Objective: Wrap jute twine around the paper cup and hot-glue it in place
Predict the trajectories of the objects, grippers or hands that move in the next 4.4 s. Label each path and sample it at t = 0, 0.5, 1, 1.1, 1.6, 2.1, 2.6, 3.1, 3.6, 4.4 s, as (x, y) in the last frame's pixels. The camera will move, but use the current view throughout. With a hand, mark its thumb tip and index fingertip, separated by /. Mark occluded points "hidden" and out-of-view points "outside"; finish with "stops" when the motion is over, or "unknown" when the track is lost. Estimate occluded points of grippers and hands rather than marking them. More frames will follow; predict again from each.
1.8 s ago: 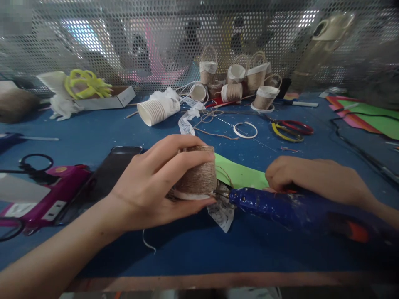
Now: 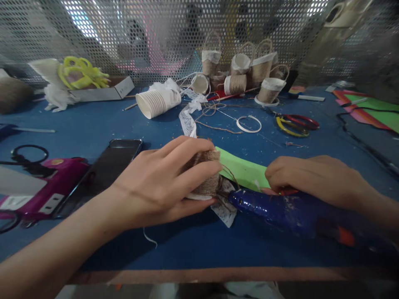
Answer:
blue hot glue gun: (299, 214) (290, 214) (288, 215) (288, 215) (288, 216) (287, 217) (286, 220) (281, 224) stops

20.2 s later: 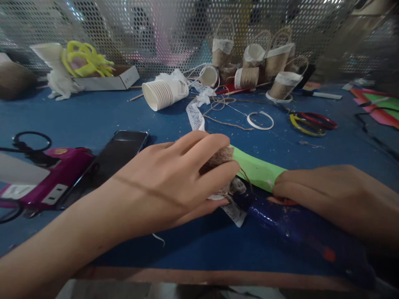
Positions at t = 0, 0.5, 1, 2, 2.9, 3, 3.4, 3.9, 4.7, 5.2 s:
left hand: (216, 193)/(225, 168) (215, 192)/(225, 169) (208, 182)/(223, 172) (208, 180)/(223, 172) (212, 181)/(223, 168) (212, 182)/(223, 169) (207, 176)/(223, 169) (206, 176)/(225, 166) (223, 191)/(228, 167) (224, 190)/(228, 166)
right hand: (287, 197)/(283, 206) (289, 196)/(283, 209) (292, 193)/(282, 208) (299, 194)/(284, 209) (291, 194)/(282, 209) (290, 193)/(282, 208) (287, 195)/(280, 208) (285, 199)/(285, 213) (288, 199)/(280, 207) (284, 198)/(279, 206)

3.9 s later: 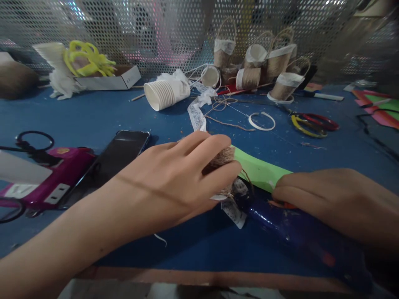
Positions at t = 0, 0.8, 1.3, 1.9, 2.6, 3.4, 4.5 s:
left hand: (208, 176)/(227, 167) (225, 192)/(230, 168) (226, 191)/(230, 167) (223, 191)/(229, 167) (221, 190)/(229, 165) (219, 192)/(228, 167) (216, 188)/(228, 167)
right hand: (287, 200)/(286, 214) (290, 201)/(282, 208) (286, 200)/(280, 207) (286, 198)/(281, 207) (287, 196)/(283, 208) (285, 196)/(286, 212) (285, 196)/(280, 211)

